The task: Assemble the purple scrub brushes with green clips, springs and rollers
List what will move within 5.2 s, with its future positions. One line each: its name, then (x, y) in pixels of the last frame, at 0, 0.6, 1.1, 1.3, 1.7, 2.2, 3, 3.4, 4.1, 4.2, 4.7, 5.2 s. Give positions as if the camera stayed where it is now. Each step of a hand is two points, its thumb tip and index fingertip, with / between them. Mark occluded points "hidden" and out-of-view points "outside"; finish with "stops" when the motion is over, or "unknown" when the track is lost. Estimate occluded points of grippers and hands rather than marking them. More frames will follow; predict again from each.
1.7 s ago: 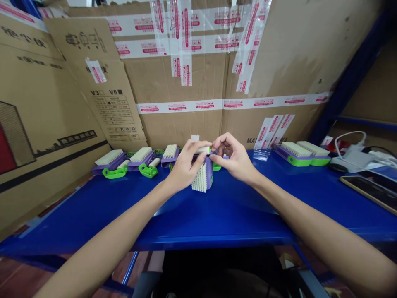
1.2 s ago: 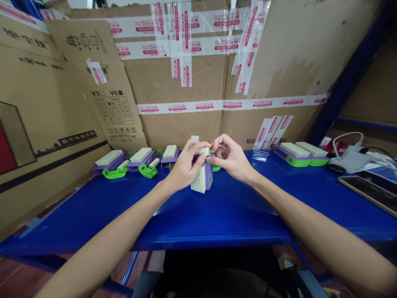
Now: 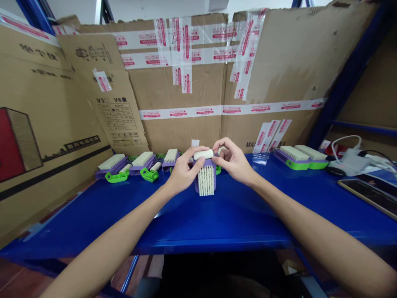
left hand: (205, 158)/(208, 150) (207, 158)/(206, 153) (207, 158)/(206, 154) (207, 157)/(206, 155) (206, 156)/(205, 158) (204, 154)/(205, 159) (208, 157)/(204, 161) (205, 157)/(204, 162) (205, 158)/(203, 155) (205, 159)/(203, 155) (201, 152)/(200, 154) (215, 173)/(201, 147)
right hand: (212, 160)/(216, 152) (210, 157)/(207, 152) (210, 157)/(208, 154) (210, 157)/(209, 156) (210, 157)/(209, 157) (211, 156)/(211, 157) (209, 157)/(209, 158) (207, 158)/(207, 159) (210, 154)/(210, 160) (210, 154)/(210, 159) (207, 159)/(208, 159) (209, 157)/(213, 159)

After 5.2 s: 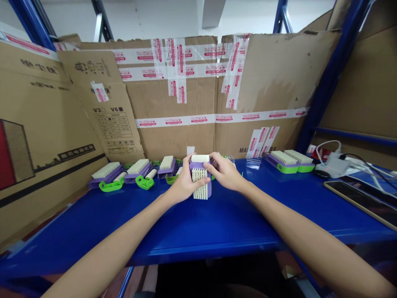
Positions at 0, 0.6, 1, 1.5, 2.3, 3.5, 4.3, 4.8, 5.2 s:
clear plastic cover: (254, 164) (254, 164) hidden hidden hidden hidden hidden hidden (247, 156)
left hand: (209, 180)/(196, 155) (210, 182)/(197, 154) (209, 181)/(197, 154) (210, 182)/(198, 155) (210, 181)/(198, 155) (203, 171)/(198, 156) (206, 175)/(200, 157) (206, 173)/(199, 156) (203, 171)/(196, 157)
right hand: (204, 164)/(207, 166) (229, 154)/(228, 155) (249, 158)/(249, 155) (249, 160)/(252, 156) (250, 162)/(250, 154) (244, 162)/(248, 158) stops

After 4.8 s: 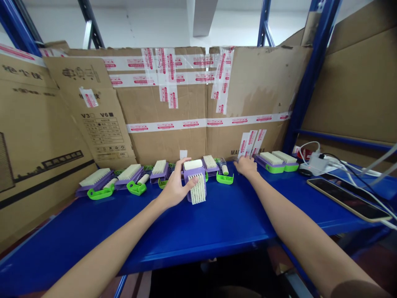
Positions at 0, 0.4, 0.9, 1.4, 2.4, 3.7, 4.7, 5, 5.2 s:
clear plastic cover: hidden (237, 158) (221, 152) (203, 153) (194, 155) (194, 159) stops
left hand: (198, 176)/(191, 160) (195, 173)/(188, 160) (195, 173)/(187, 159) (196, 173)/(191, 162) (184, 164)/(186, 153) (185, 166)/(190, 156) (188, 171)/(190, 155) stops
right hand: (234, 161)/(241, 158) (235, 163)/(240, 157) (221, 154)/(224, 151) (208, 154)/(206, 150) (200, 161)/(198, 153) (199, 162)/(193, 155) (198, 167)/(196, 156) stops

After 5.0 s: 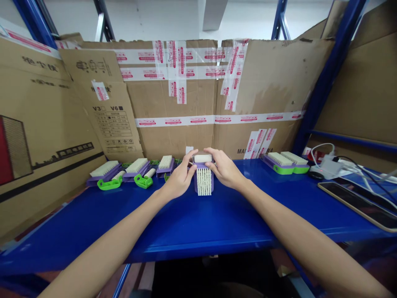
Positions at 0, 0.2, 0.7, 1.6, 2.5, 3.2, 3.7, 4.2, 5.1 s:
left hand: (195, 165)/(196, 150) (196, 165)/(197, 151) (196, 165)/(196, 152) (196, 165)/(196, 153) (196, 163)/(196, 153) (199, 168)/(197, 152) (200, 171)/(198, 153) (198, 167)/(196, 152) (203, 175)/(192, 152)
right hand: (206, 164)/(202, 150) (205, 163)/(202, 151) (205, 162)/(202, 152) (206, 161)/(202, 153) (206, 161)/(204, 151) (203, 167)/(204, 151) (201, 170)/(204, 149) (200, 172)/(205, 147) (197, 184)/(201, 150)

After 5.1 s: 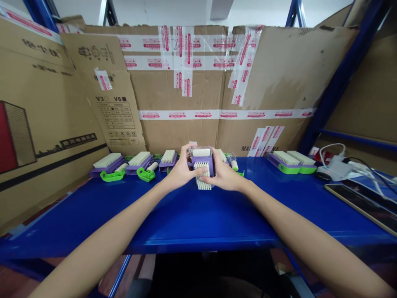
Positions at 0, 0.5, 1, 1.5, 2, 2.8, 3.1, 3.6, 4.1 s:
purple scrub brush: (202, 169) (199, 163) (195, 162) (197, 160) (200, 159) (202, 159) (202, 161) (205, 157) (220, 149)
white roller: (201, 152) (191, 148) (183, 148) (184, 148) (186, 149) (188, 151) (189, 150) (191, 149) (210, 140)
clear plastic cover: (201, 150) (190, 146) (181, 147) (183, 147) (184, 148) (186, 149) (187, 149) (189, 148) (209, 139)
left hand: (207, 170)/(197, 147) (197, 155)/(185, 146) (190, 149)/(176, 149) (190, 149)/(177, 150) (189, 147)/(183, 149) (190, 147)/(191, 146) (190, 147)/(191, 144) (195, 150)/(191, 143) (199, 157)/(196, 151)
right hand: (200, 179)/(206, 145) (198, 177)/(206, 145) (193, 189)/(198, 148) (198, 174)/(199, 152) (201, 168)/(201, 154) (202, 167)/(204, 152) (201, 176)/(201, 151) (207, 169)/(206, 146) (220, 157)/(223, 140)

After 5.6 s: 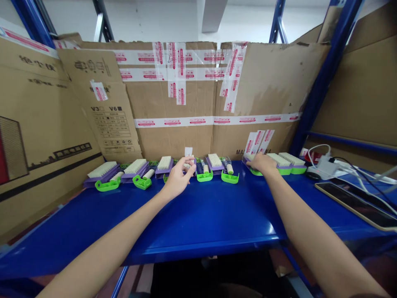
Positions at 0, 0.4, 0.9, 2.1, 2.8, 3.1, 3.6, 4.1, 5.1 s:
purple scrub brush: (253, 163) (255, 164) (255, 162) (254, 161) (257, 163) (260, 164) stops
left hand: (197, 165)/(195, 159) (197, 166)/(196, 160) (197, 166)/(196, 161) (198, 168)/(198, 162) (198, 169)/(199, 166) (199, 170)/(200, 172) (199, 170)/(200, 173) (199, 171)/(200, 173) (202, 175)/(203, 177)
right hand: (244, 162)/(257, 156) (249, 163)/(261, 157) (250, 162)/(261, 155) (252, 160)/(257, 156) (253, 160)/(259, 155) (254, 160)/(260, 155) (246, 157)/(253, 154) (223, 157)/(228, 155) (219, 164)/(218, 160)

